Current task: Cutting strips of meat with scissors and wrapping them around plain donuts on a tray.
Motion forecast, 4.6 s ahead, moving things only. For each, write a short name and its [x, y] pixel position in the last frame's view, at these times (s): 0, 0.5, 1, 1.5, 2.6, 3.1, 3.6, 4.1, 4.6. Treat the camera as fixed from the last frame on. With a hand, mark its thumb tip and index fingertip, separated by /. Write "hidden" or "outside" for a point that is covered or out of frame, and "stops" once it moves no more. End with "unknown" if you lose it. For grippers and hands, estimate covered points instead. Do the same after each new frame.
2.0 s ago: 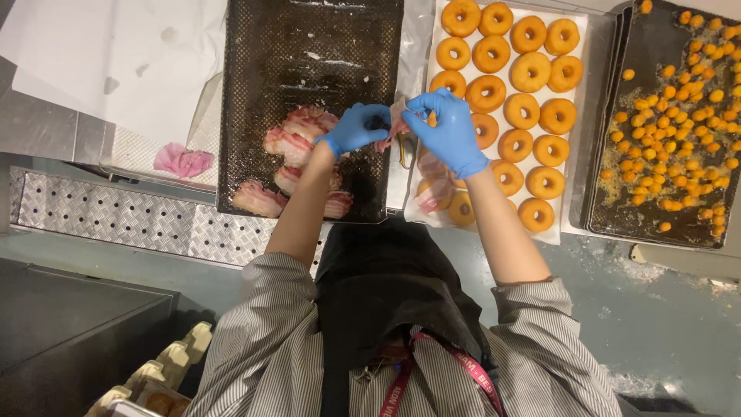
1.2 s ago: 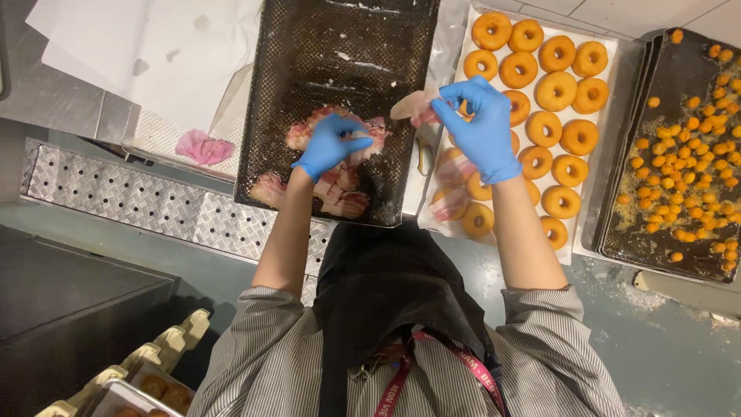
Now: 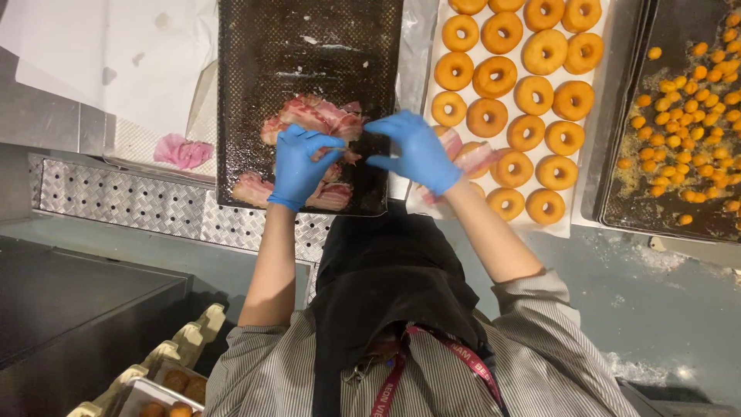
bacon strip: hidden [460, 138] [507, 179] [507, 167] stops
bacon strip: hidden hidden hidden hidden [312, 155] [383, 150] [467, 200] stops
bacon strip: hidden hidden hidden hidden hidden hidden hidden [506, 185] [523, 192]
left hand: [342, 152]/[339, 146] [346, 149]/[334, 126] [332, 146]/[313, 115] [242, 175]/[232, 167] [306, 151]/[303, 152] [282, 155]/[277, 155] [312, 148]/[308, 147] [444, 183]/[439, 179] [514, 187]/[513, 170]
right hand: [372, 157]/[368, 130] [461, 140]/[467, 136] [523, 175]/[529, 177] [415, 143]/[417, 136] [310, 152]/[305, 141] [395, 152]/[390, 140] [484, 201]/[480, 193] [494, 190]/[501, 167] [520, 198]/[529, 198]

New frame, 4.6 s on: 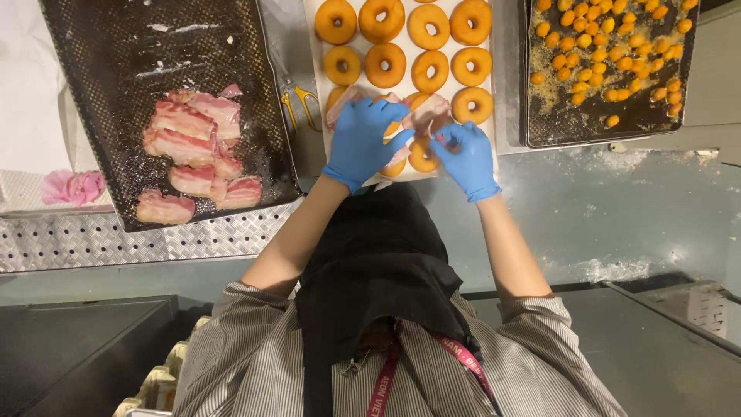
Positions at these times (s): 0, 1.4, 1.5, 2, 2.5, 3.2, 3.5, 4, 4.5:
bacon strip: hidden hidden hidden hidden hidden [113, 183] [76, 170] [55, 159] [374, 93]
small stack of bacon strips: [164, 208] [179, 208] [173, 209] hidden hidden hidden hidden hidden hidden
left hand: [409, 134]/[403, 117] [151, 213]/[143, 214] [148, 208]/[140, 209] [163, 153]/[162, 154] [184, 155]/[178, 147] [198, 177]/[179, 165] [194, 167]/[159, 149] [176, 154]/[163, 143] [257, 145]/[249, 123]
right hand: [432, 143]/[441, 140] [197, 173]/[189, 164] [182, 185]/[172, 174] [183, 164]/[179, 152] [212, 139]/[213, 137] [213, 163]/[217, 156] [201, 151]/[200, 146] [202, 160]/[171, 125] [401, 107]/[417, 92]

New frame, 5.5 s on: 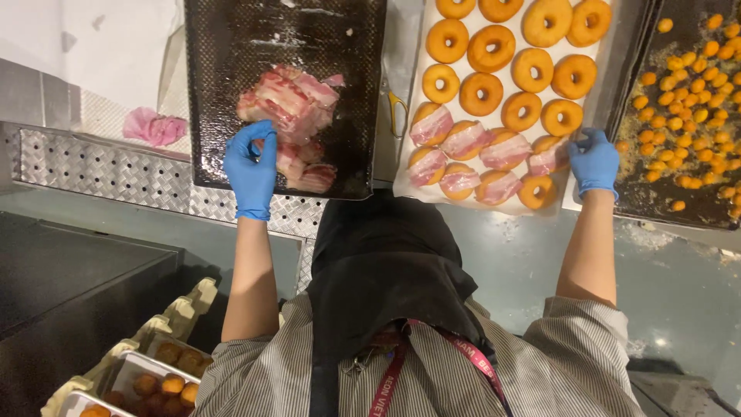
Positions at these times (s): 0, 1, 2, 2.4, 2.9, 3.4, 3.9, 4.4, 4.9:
bacon strip: hidden hidden hidden [287, 123] [276, 124] [290, 104] [492, 140] [535, 193] [535, 190]
left hand: [272, 134]/[268, 124] [266, 121]/[258, 107] [284, 120]/[286, 102] [300, 131]/[280, 117] [277, 133]/[277, 122] [257, 115]/[257, 103] [352, 129]/[345, 92] [354, 126]/[349, 98] [290, 133]/[281, 114]
right hand: [566, 143]/[582, 131] [330, 130]/[332, 115] [307, 121]/[308, 114] [293, 116]/[299, 111] [282, 129]/[272, 107] [293, 135]/[282, 84] [503, 151]/[509, 141] [550, 191]/[555, 190] [526, 150]/[540, 142]

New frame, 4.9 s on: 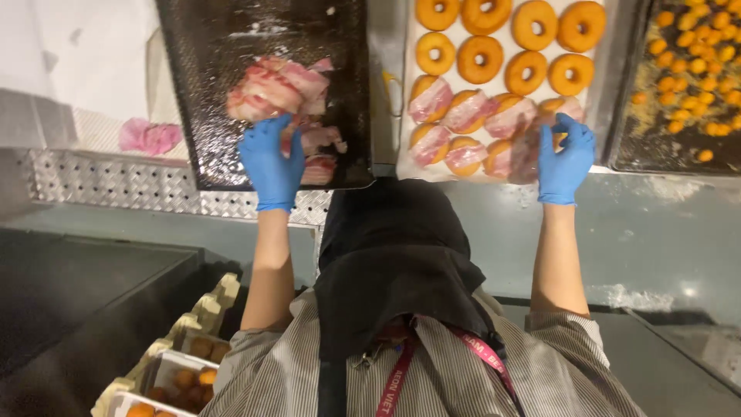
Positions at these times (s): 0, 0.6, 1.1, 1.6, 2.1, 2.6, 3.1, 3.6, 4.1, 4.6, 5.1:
bacon strip: hidden hidden [333, 139] [396, 91] [441, 51] [433, 53] [424, 55] stops
bacon strip: hidden hidden hidden hidden hidden hidden [265, 141] [272, 138] [275, 138] [286, 134] [449, 67]
left hand: [299, 135]/[289, 117] [274, 147]/[269, 140] [329, 138]/[325, 111] [338, 114]/[323, 89] [273, 140]/[259, 129] [262, 153]/[253, 145] [276, 153]/[266, 158] [267, 151]/[265, 143] [276, 147]/[267, 141] [243, 147]/[243, 145] [252, 144]/[249, 142]
right hand: [545, 127]/[560, 118] [323, 151]/[326, 137] [352, 140]/[348, 132] [400, 86]/[401, 77] [454, 41]/[462, 40] [406, 54]/[413, 41] [297, 138]/[294, 128] [284, 148]/[287, 139] [283, 145]/[280, 138] [325, 121]/[327, 116] [459, 64]/[463, 65]

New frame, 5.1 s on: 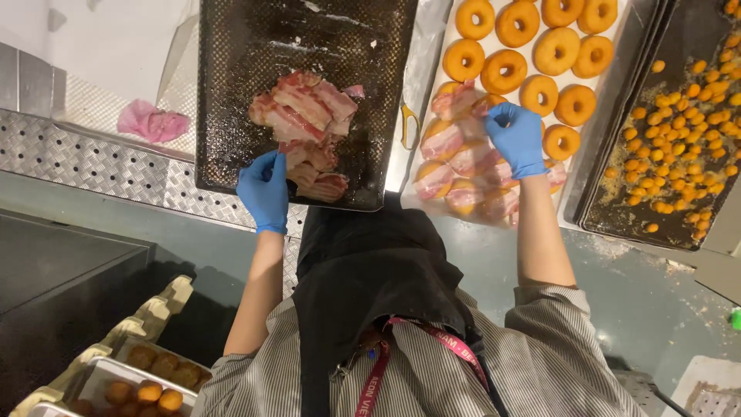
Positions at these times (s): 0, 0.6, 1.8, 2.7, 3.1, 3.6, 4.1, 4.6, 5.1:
bacon strip: hidden hidden hidden hidden [340, 99] [384, 103] [571, 150] [549, 147] [542, 141]
left hand: [281, 156]/[276, 153] [294, 159]/[288, 156] [344, 144]/[336, 135] [310, 123]/[298, 110] [292, 104]/[284, 99] [319, 123]/[313, 107] [338, 125]/[320, 112] [297, 112]/[292, 120] [274, 108]/[273, 99]
right hand: [488, 118]/[490, 119] [504, 100]/[514, 95] [538, 128]/[544, 130] [482, 118]/[499, 108] [351, 118]/[351, 97] [389, 114]/[393, 105] [577, 149]/[581, 150] [572, 141]/[583, 133] [460, 119]/[465, 102]

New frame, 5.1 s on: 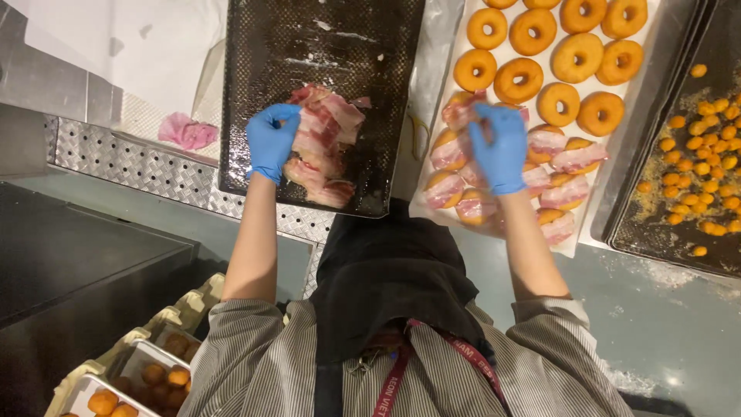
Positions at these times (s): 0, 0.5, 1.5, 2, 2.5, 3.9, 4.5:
bacon strip: [303, 117] [322, 122] [465, 59] [444, 64] stops
bacon strip: hidden hidden hidden hidden [317, 112] [480, 75] [480, 78]
left hand: [294, 116]/[294, 108] [302, 130]/[288, 103] [264, 153]/[256, 143] [308, 117]/[298, 112] [294, 112]/[290, 116] [295, 119]/[278, 105] [299, 125]/[285, 124]
right hand: [472, 125]/[477, 108] [337, 130]/[335, 120] [485, 51]/[497, 45] [385, 105]/[386, 101] [322, 114]/[321, 104] [482, 75]/[494, 75] [496, 62]/[512, 46]

